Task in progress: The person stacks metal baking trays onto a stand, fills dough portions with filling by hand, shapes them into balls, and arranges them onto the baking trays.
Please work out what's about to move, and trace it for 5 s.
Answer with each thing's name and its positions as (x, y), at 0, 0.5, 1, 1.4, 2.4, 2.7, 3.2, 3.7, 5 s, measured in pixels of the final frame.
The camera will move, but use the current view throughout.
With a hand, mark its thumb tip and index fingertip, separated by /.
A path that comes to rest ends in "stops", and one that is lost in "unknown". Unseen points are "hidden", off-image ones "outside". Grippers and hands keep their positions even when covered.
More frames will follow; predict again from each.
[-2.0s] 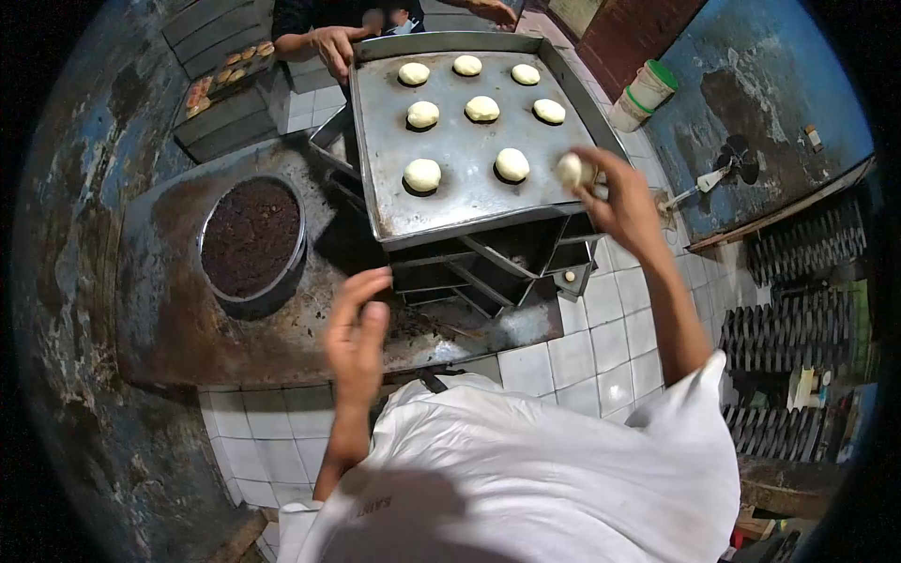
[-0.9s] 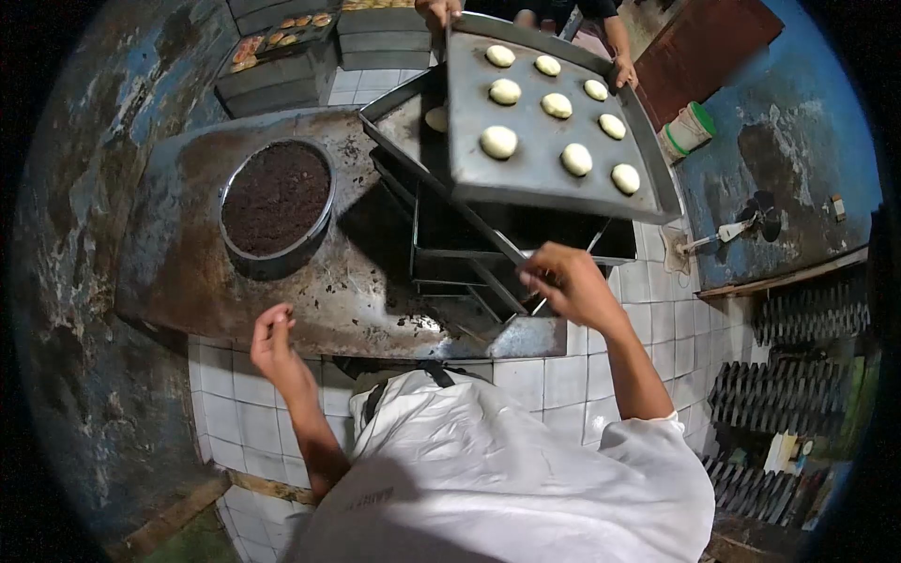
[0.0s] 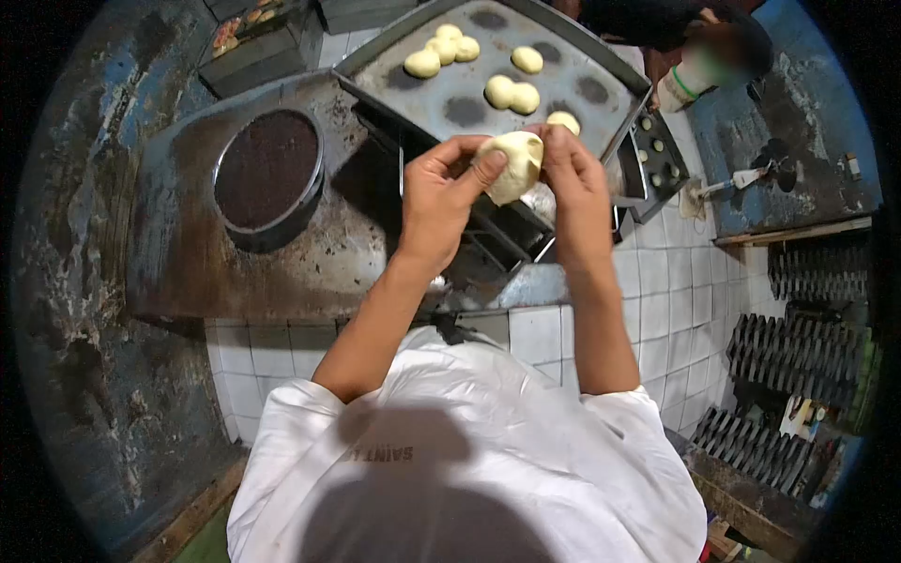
pale dough portion: (510, 165) (329, 261) (239, 263) (229, 265) (375, 258) (390, 270) (322, 262) (254, 263) (238, 267)
left hand: (501, 157)/(503, 145) (290, 257)/(326, 246) (226, 264)/(238, 256) (217, 268)/(227, 261) (327, 235)/(375, 235) (378, 277)/(383, 252) (309, 260)/(308, 243) (243, 254)/(252, 238) (220, 261)/(235, 248)
right hand: (542, 133)/(523, 143) (451, 282)/(458, 276) (285, 212)/(285, 206) (268, 210)/(273, 202) (427, 258)/(429, 251) (400, 298)/(392, 253) (340, 281)/(336, 262) (246, 281)/(249, 259) (238, 286)/(230, 264)

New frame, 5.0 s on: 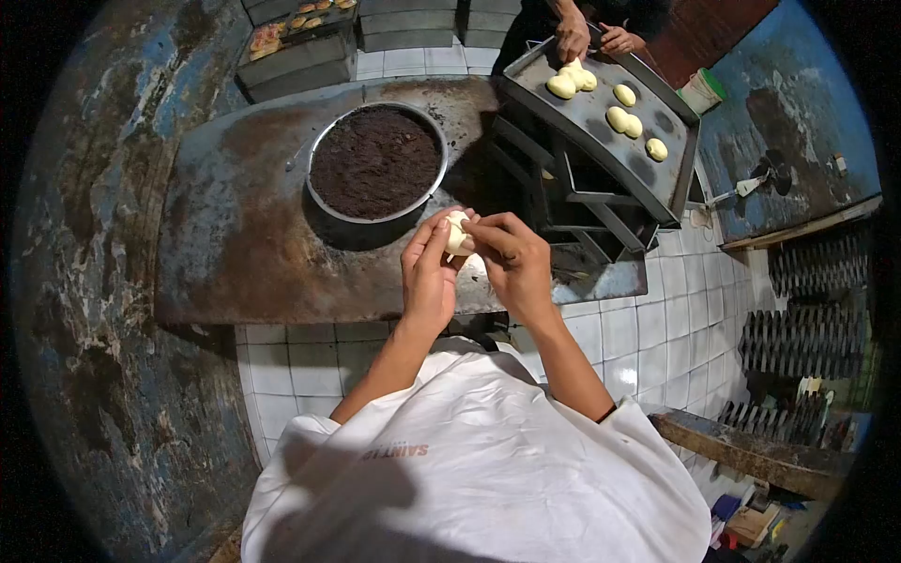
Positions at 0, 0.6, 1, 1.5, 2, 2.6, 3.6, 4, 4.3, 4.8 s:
pale dough portion: (458, 234) (532, 224) (603, 233) (602, 133) stops
pale dough portion: (656, 149) (656, 149) (656, 149) (656, 149) (656, 149) (680, 188) (418, 287) (357, 269) (359, 265) (443, 231)
metal spoon: hidden hidden hidden hidden hidden hidden (523, 245) (403, 192) (398, 209) (479, 242)
left hand: (443, 223)/(457, 213) (514, 190)/(529, 206) (617, 208)/(619, 226) (512, 276)/(511, 264) (512, 277)/(513, 268) (673, 188)/(666, 178) (396, 271)/(402, 269) (327, 260)/(340, 255) (329, 261)/(340, 254) (411, 220)/(428, 208)
right hand: (470, 250)/(470, 225) (552, 239)/(552, 212) (599, 240)/(585, 226) (613, 143)/(605, 119) (616, 112)/(605, 89) (705, 183)/(693, 182) (544, 256)/(543, 247) (423, 189)/(415, 186) (414, 199)/(418, 193) (490, 250)/(498, 250)

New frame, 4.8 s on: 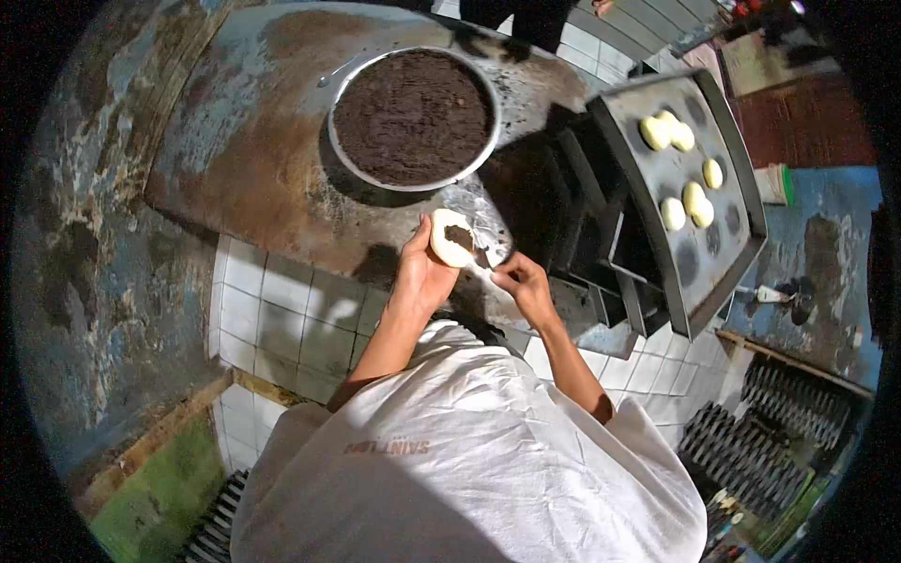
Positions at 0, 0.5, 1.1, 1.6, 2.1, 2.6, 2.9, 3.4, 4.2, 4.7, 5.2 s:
pale dough portion: (452, 236) (554, 297) (570, 319) (533, 306) (473, 292) (447, 287) (445, 271) (504, 280) (701, 298) (692, 281) (684, 267)
metal spoon: (486, 262) (560, 319) hidden hidden hidden hidden hidden hidden hidden hidden hidden
left hand: (420, 215)/(444, 208) (532, 277)/(552, 274) (558, 320)/(557, 298) (526, 301)/(511, 271) (458, 280)/(469, 266) (432, 274)/(461, 255) (430, 254)/(452, 245) (504, 250)/(511, 258) (632, 310)/(642, 307) (527, 279)/(537, 269) (533, 283)/(541, 275)
right hand: (494, 276)/(502, 279) (567, 331)/(566, 334) (586, 339)/(577, 308) (548, 338)/(555, 317) (484, 303)/(499, 275) (461, 284)/(466, 274) (451, 294)/(458, 272) (508, 302)/(520, 275) (688, 326)/(700, 296) (670, 235)/(691, 200) (702, 232)/(714, 219)

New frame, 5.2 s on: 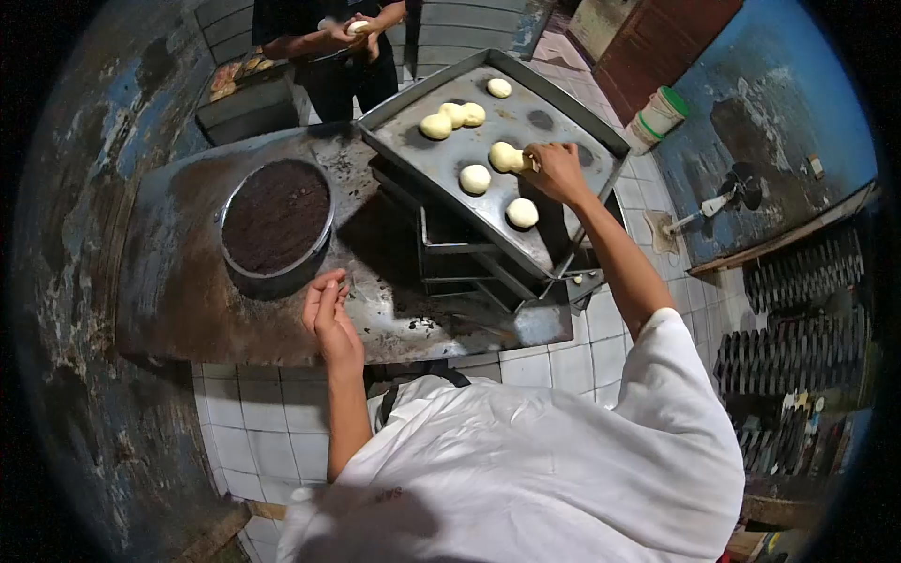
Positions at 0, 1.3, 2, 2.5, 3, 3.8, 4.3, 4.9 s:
pale dough portion: (503, 156) (395, 232) (391, 340) (312, 325) (282, 334) (359, 300) (418, 311) (404, 309)
pale dough portion: (524, 162) (557, 151) stops
metal spoon: hidden hidden hidden (404, 293) (278, 255) (361, 298) hidden hidden
left hand: (331, 283)/(335, 275) (403, 231)/(399, 220) (371, 315)/(384, 307) (265, 305)/(274, 295) (236, 311)/(240, 306) (314, 276)/(328, 267) (391, 273)/(424, 272) (425, 324)/(414, 294)
right hand: (522, 172)/(530, 155) (554, 137)/(563, 129) (442, 286)/(407, 315) (418, 314)/(416, 302) (287, 250)/(289, 248) (366, 307)/(373, 306) (467, 313)/(466, 306) (438, 321)/(435, 290)

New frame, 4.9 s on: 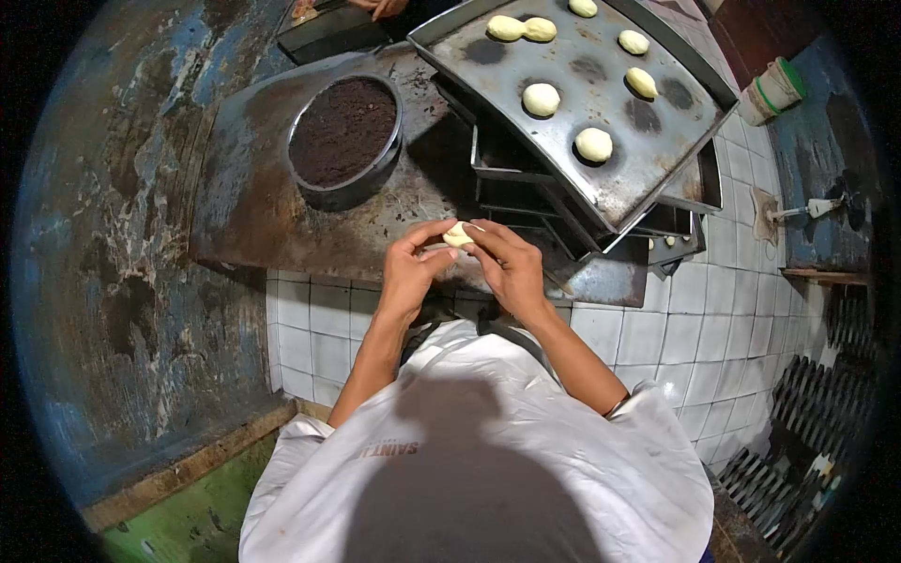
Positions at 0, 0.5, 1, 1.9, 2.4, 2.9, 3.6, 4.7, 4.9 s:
pale dough portion: (458, 235) (424, 230) (355, 223) (337, 228) (388, 221) (501, 160) hidden (590, 69) (590, 69)
pale dough portion: (505, 28) (505, 28) (505, 28) (505, 28) (505, 28) (505, 28) (505, 28) (526, 116) (498, 162)
left hand: (455, 256)/(450, 221) (403, 242)/(414, 215) (322, 210)/(338, 203) (306, 213)/(322, 203) (354, 190)/(378, 205) (373, 185)/(399, 155) (306, 267)/(313, 260) (456, 117)/(476, 106) (469, 164)/(479, 153)
right hand: (472, 255)/(472, 220) (422, 235)/(435, 214) (349, 228)/(341, 209) (314, 223)/(324, 215) (372, 220)/(379, 205) (482, 167)/(482, 144) (569, 41)/(581, 20) (525, 93)/(508, 95) (499, 140)/(502, 152)

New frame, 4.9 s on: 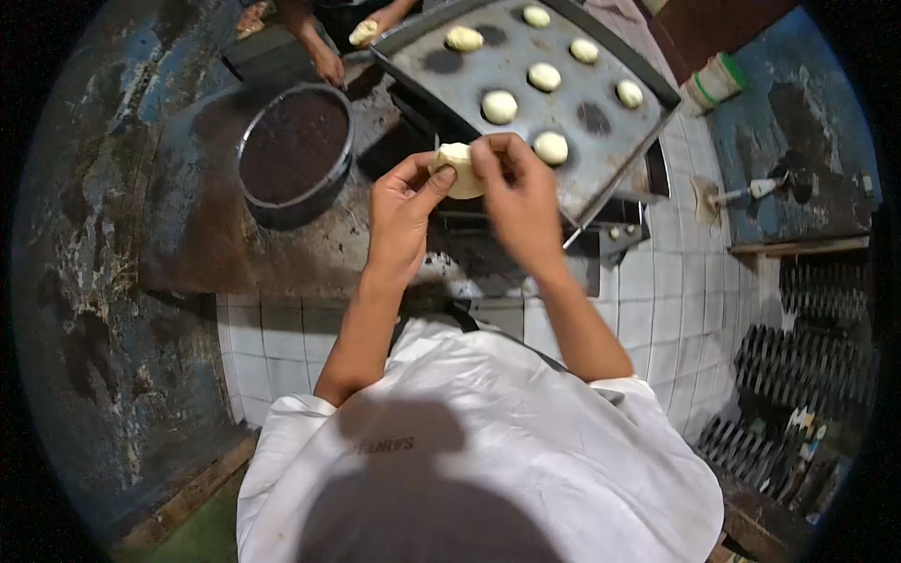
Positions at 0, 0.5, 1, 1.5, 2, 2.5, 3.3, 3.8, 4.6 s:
pale dough portion: (459, 169) (355, 252) (284, 239) (271, 233) (333, 207) (410, 237) (323, 221) (291, 214) (290, 213)
metal spoon: hidden hidden (292, 178) (287, 185) (393, 245) hidden hidden hidden hidden
left hand: (449, 170)/(455, 160) (325, 233)/(342, 227) (255, 226)/(269, 221) (242, 222)/(253, 216) (290, 190)/(307, 180) (370, 206)/(401, 204) (271, 214)/(287, 201) (239, 211)/(251, 201) (223, 208)/(241, 196)
right hand: (479, 147)/(477, 158) (500, 288)/(503, 266) (308, 175)/(304, 173) (299, 174)/(303, 171) (401, 250)/(407, 250) (442, 227)/(441, 215) (312, 243)/(304, 216) (248, 230)/(253, 212) (250, 221)/(244, 203)

